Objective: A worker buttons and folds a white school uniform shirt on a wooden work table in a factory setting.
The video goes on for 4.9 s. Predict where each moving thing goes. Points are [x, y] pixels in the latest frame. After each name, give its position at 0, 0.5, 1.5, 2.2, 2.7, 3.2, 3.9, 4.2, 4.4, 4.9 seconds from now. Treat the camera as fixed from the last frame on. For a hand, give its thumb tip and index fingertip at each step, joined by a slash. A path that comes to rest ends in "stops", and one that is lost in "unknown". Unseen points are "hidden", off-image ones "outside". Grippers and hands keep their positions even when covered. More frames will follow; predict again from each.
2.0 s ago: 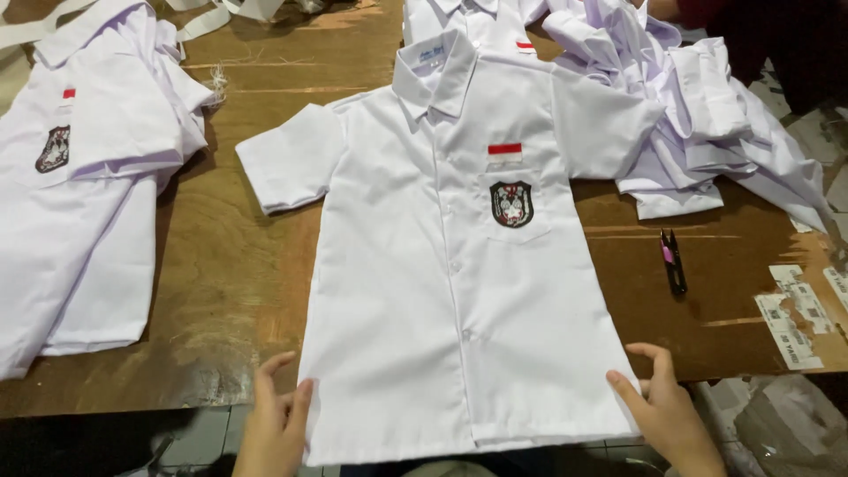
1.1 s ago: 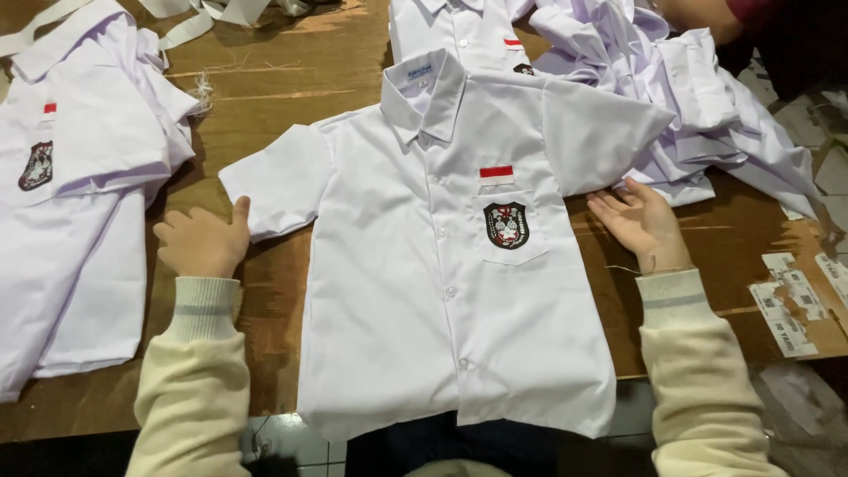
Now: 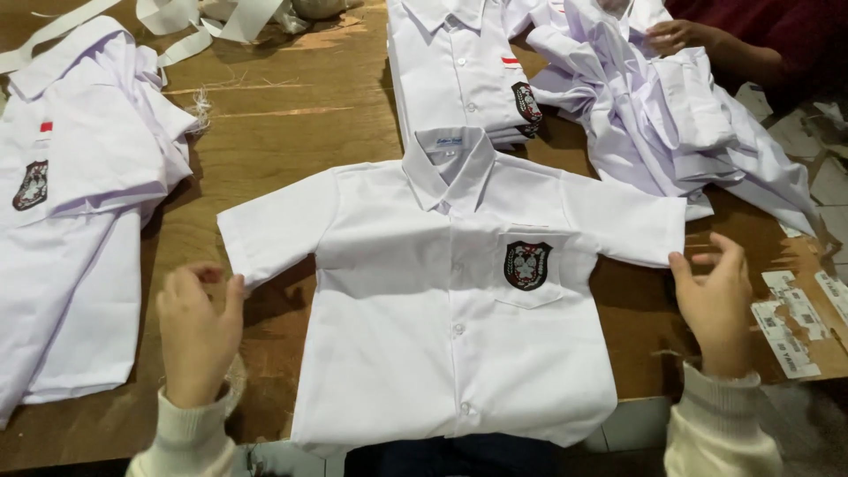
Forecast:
white short-sleeved school uniform shirt: [456, 294] [457, 294] [460, 291] [459, 277] stops
left hand: [239, 279]/[219, 275] [324, 375]/[306, 390] [396, 174]/[387, 159] [402, 151]/[395, 131] [416, 205]/[410, 176] [330, 188]/[340, 176] [304, 213]/[310, 192] [365, 263]/[356, 225] [368, 270]/[356, 227] [305, 215]/[309, 188]
right hand: [677, 254]/[714, 238] [602, 347]/[619, 363] [515, 163]/[528, 149] [516, 147]/[533, 128] [479, 208]/[490, 182] [550, 203]/[562, 172] [548, 234]/[562, 200] [523, 259]/[542, 225] [525, 261]/[541, 226] [586, 242]/[595, 211]

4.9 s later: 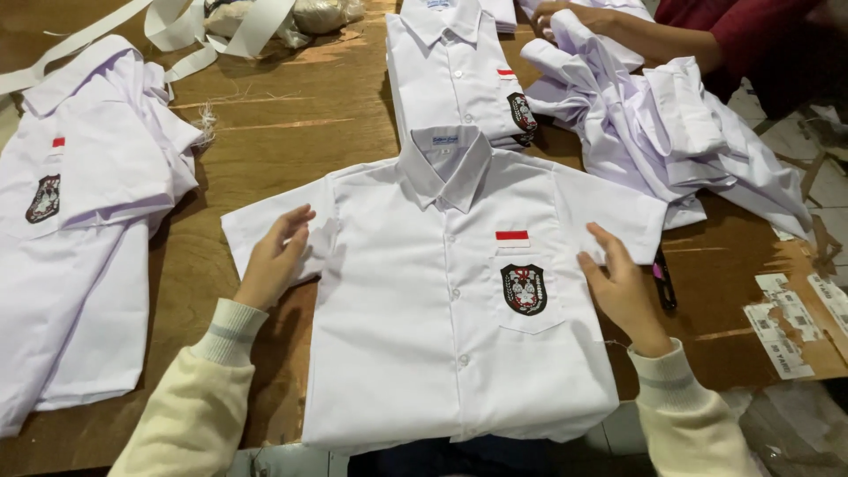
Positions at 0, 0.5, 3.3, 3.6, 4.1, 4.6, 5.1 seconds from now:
white short-sleeved school uniform shirt: [454, 289] [455, 287] [670, 55] [446, 234] [450, 250] [446, 248] [445, 265]
left hand: [305, 232]/[309, 205] [441, 144]/[434, 124] [91, 73]/[73, 53] [224, 298]/[234, 281] [268, 296]/[271, 275] [255, 335]/[238, 303] [250, 354]/[219, 306]
right hand: [580, 254]/[589, 224] [582, 322]/[600, 324] [821, 209]/[812, 197] [589, 344]/[583, 337] [633, 322]/[659, 306] [633, 327]/[658, 308] [651, 321]/[660, 329]

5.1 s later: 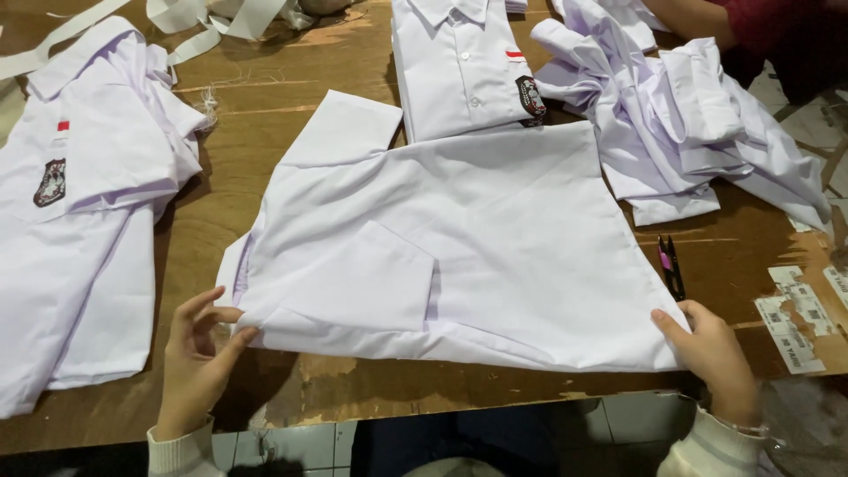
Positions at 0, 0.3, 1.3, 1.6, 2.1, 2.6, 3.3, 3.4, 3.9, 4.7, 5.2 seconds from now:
white short-sleeved school uniform shirt: [448, 252] [445, 257] [435, 270] [437, 274] [438, 277] [434, 277] [432, 275] [429, 274] [427, 273] [435, 278] [435, 282]
left hand: [252, 337]/[222, 289] [278, 341]/[243, 276] [259, 395]/[221, 345] [254, 447]/[241, 382] [257, 466]/[219, 409] outside [213, 391]/[219, 399] [234, 381]/[232, 393] [226, 368]/[210, 381] [209, 369]/[225, 394] [244, 375]/[208, 371]
right hand: [657, 312]/[665, 319] [652, 308]/[663, 319] [654, 343]/[665, 367] [656, 342]/[665, 363] [655, 347]/[666, 366] [653, 351]/[665, 364] [667, 342]/[665, 378] [662, 345]/[663, 374] [659, 355]/[669, 370] [681, 347]/[670, 378] [660, 366]/[674, 356]

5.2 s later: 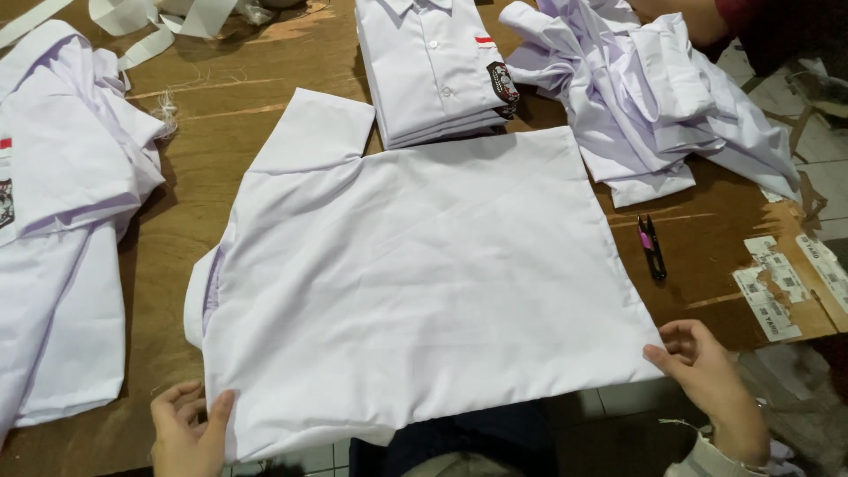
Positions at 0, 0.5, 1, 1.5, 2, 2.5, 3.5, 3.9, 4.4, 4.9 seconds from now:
left hand: [231, 393]/[192, 392] [208, 361]/[188, 359] [267, 325]/[252, 301] [263, 320]/[249, 292] [241, 234]/[227, 238] [202, 225]/[210, 229] [237, 194]/[222, 204] [233, 172]/[227, 186] [246, 161]/[230, 174] [246, 157]/[236, 171]
right hand: [648, 346]/[661, 335] [640, 305]/[642, 308] [578, 304]/[590, 258] [580, 303]/[593, 256] [547, 258]/[555, 217] [610, 284]/[619, 223] [509, 194]/[526, 164] [524, 162]/[539, 139] [510, 161]/[527, 136] [514, 159]/[536, 134]

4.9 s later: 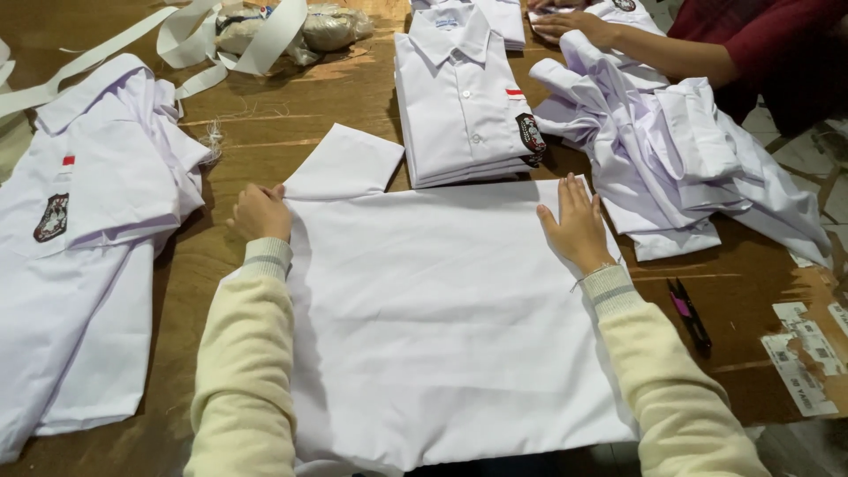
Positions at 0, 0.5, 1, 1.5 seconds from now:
left hand: [280, 186]/[269, 198] [279, 187]/[262, 180] [390, 197]/[390, 190] [283, 188]/[267, 199]
right hand: [537, 205]/[560, 183] [537, 205]/[560, 183] [567, 189]/[567, 176] [553, 214]/[574, 188]

